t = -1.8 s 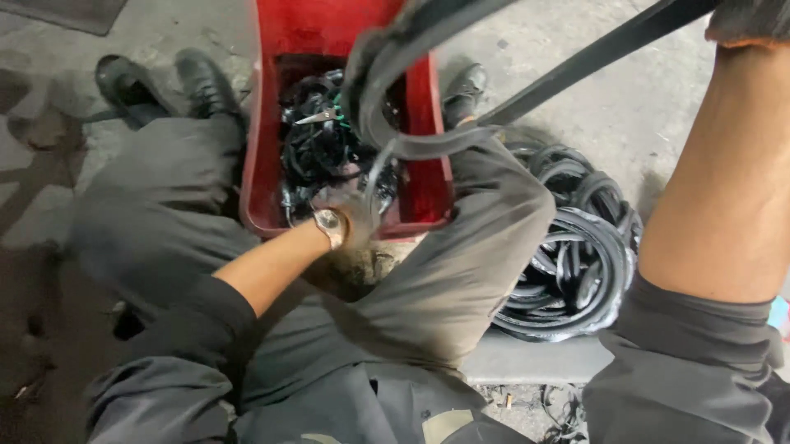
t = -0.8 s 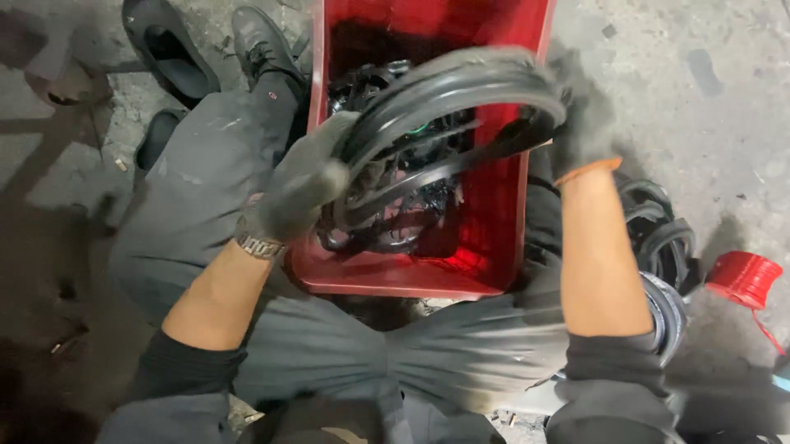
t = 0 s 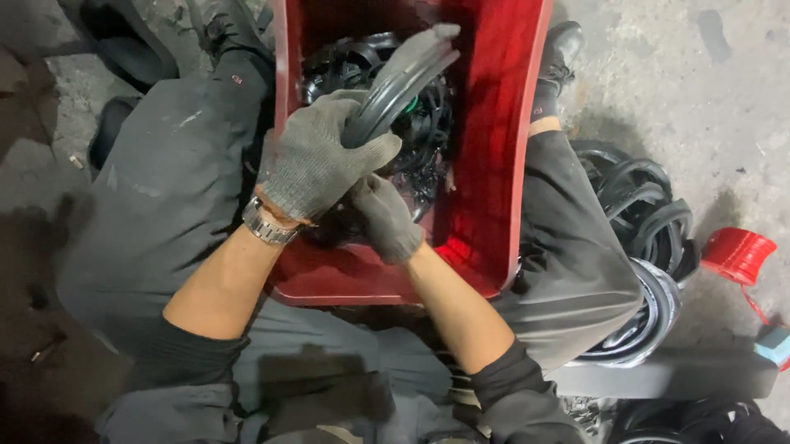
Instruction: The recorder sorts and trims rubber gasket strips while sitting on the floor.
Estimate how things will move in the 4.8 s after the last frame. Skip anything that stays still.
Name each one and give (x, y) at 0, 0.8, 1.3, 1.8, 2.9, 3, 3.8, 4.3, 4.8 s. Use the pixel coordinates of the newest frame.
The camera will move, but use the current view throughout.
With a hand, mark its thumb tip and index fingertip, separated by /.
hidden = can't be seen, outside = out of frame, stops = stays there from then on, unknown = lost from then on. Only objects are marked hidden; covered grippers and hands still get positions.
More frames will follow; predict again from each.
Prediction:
black rubber gasket ring: (389, 111) (322, 171) (262, 148) (370, 139) (436, 191) (439, 198) (458, 184) (426, 203) (456, 206)
left hand: (394, 141)/(370, 120) (255, 66)/(262, 110) (249, 81)/(317, 130) (407, 211)/(393, 183) (414, 194)/(420, 188) (421, 198)/(425, 199) (457, 230)/(433, 214) (362, 109)/(353, 117) (456, 236)/(414, 221)
right hand: (350, 184)/(334, 178) (452, 253)/(438, 287) (509, 262)/(489, 266) (448, 209)/(452, 182) (465, 206)/(445, 187) (470, 211)/(452, 191) (486, 194)/(466, 189) (459, 229)/(440, 216) (492, 198)/(462, 194)

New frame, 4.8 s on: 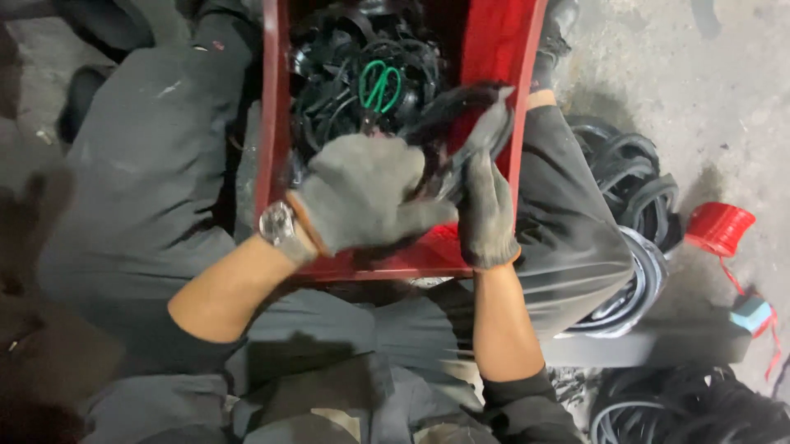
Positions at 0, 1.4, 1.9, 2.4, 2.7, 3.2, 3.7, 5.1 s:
black rubber gasket ring: (444, 166) (432, 167) (424, 198) (416, 184) (423, 198) (416, 206) (426, 250) (443, 186)
left hand: (446, 195)/(402, 182) (439, 195)/(453, 163) (459, 193)/(436, 178) outside/(369, 4) (410, 17)/(404, 34) (444, 73)/(399, 101) (474, 200)/(438, 181) (434, 77)/(384, 93)
right hand: (481, 157)/(450, 155) (485, 129)/(437, 156) (465, 152)/(424, 181) (470, 242)/(462, 237) (484, 257)/(466, 246) (475, 273)/(457, 242) (450, 239)/(430, 215) (508, 267)/(497, 254)

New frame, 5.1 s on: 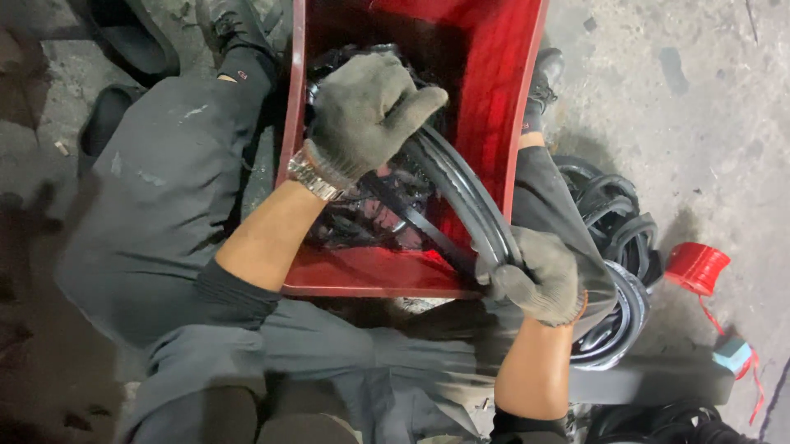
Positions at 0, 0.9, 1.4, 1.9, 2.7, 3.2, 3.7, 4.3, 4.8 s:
black rubber gasket ring: (444, 197) (433, 221) (448, 198) (454, 210) (446, 198) (418, 210) (416, 211) (414, 204) (420, 209)
left hand: (442, 104)/(398, 115) (494, 132)/(464, 142) (383, 5)/(389, 9) (423, 110)/(414, 112) (391, 44)/(386, 102) (475, 121)/(473, 117) (385, 34)/(383, 73) (437, 96)/(395, 126) (481, 122)/(453, 129)
right hand: (501, 274)/(490, 264) (464, 215)/(451, 211) (494, 308)/(493, 290) (506, 309)/(493, 296) (528, 297)/(491, 285) (451, 239)/(438, 231) (473, 262)/(452, 266) (469, 251)/(448, 248) (453, 221)/(439, 224)

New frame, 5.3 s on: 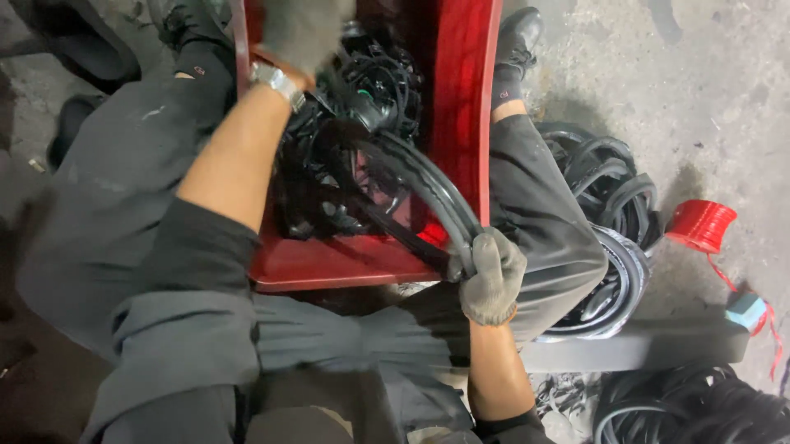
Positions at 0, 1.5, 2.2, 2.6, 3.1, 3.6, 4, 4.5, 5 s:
black rubber gasket ring: (413, 191) (424, 174) (487, 185) (515, 133) (533, 124) (437, 127) (343, 132) (322, 126) (305, 124)
green-handled scissors: (363, 99) (363, 99) (363, 99) (363, 99) (363, 99) (363, 99) (363, 99) (356, 107) (353, 112)
right hand: (490, 239)/(468, 254) (503, 254)/(464, 261) (550, 274)/(551, 257) (646, 249)/(589, 258) (686, 224)/(615, 228) (542, 217)/(481, 229) (400, 123)/(398, 125) (395, 129)/(392, 128) (400, 136)/(395, 134)

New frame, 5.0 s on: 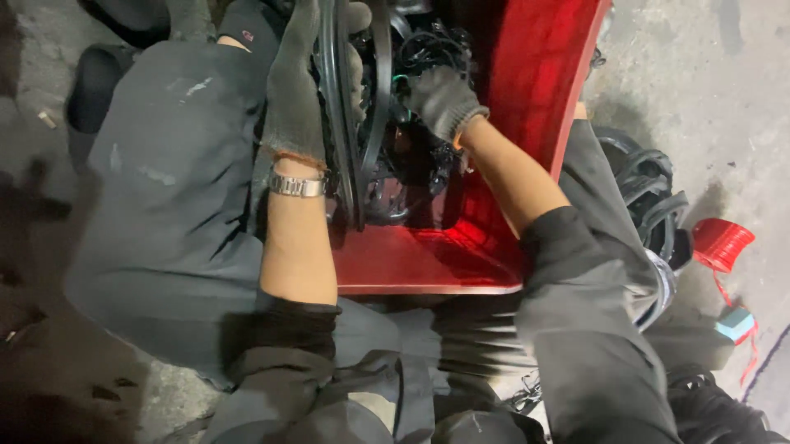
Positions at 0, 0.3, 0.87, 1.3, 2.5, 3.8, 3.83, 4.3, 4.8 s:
black rubber gasket ring: (352, 105) (354, 116) (437, 136) (485, 144) (500, 140) (470, 143) stops
green-handled scissors: (402, 86) (430, 106) (522, 172) (590, 263) (569, 281) (514, 226) (513, 226) (512, 226) (515, 217)
left hand: (330, 1)/(391, 17) (313, 15)/(373, 24) (406, 63)/(472, 51) (473, 100)/(536, 99) (465, 96)/(548, 67) (476, 101)/(526, 98) (470, 100)/(522, 95) (458, 100)/(511, 91) (466, 106)/(517, 101)
right hand: (425, 100)/(419, 97) (414, 101)/(414, 101) (527, 185)/(541, 180) (522, 262)/(541, 244) (518, 283)/(534, 257) (475, 238)/(499, 232) (475, 238)/(500, 232) (476, 241)/(502, 231) (473, 227)/(501, 220)

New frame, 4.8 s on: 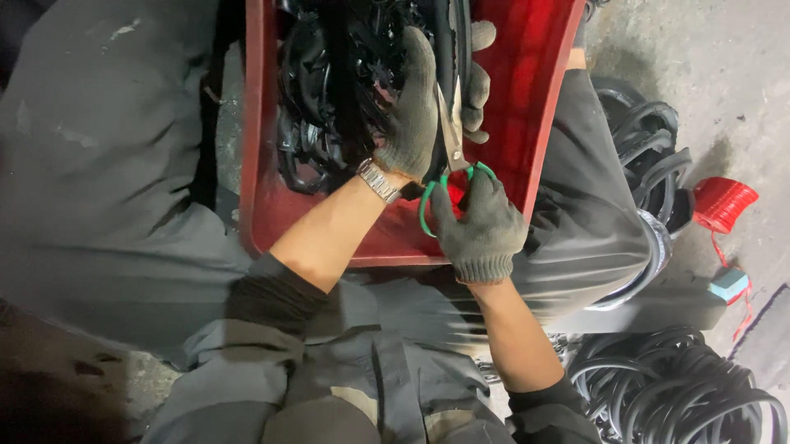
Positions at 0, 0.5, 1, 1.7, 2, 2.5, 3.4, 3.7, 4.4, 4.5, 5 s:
black rubber gasket ring: (426, 80) (423, 81) (425, 85) (425, 81) (416, 87) (418, 89) (422, 90) (424, 89) (418, 87) (415, 94) (409, 97)
green-handled scissors: (456, 160) (458, 148) (454, 173) (460, 159) (446, 181) (450, 167) (456, 171) (456, 155) (456, 143) (453, 158) (442, 176)
left hand: (418, 36)/(483, 34) (420, 48)/(487, 43) (430, 25)/(485, 44) (418, 41)/(487, 49) (373, 14)/(471, 9) (392, 20)/(469, 71) (399, 23)/(472, 13) (414, 41)/(481, 32) (402, 39)/(475, 58) (384, 32)/(476, 35) (376, 22)/(455, 66)
right hand: (436, 183)/(466, 174) (442, 172)/(468, 166) (436, 196)/(466, 182) (443, 179)/(466, 173) (433, 203)/(460, 188) (432, 189)/(460, 178) (441, 191)/(467, 179) (438, 177)/(466, 170) (444, 170)/(463, 168) (442, 182)/(460, 180) (428, 199)/(457, 185)

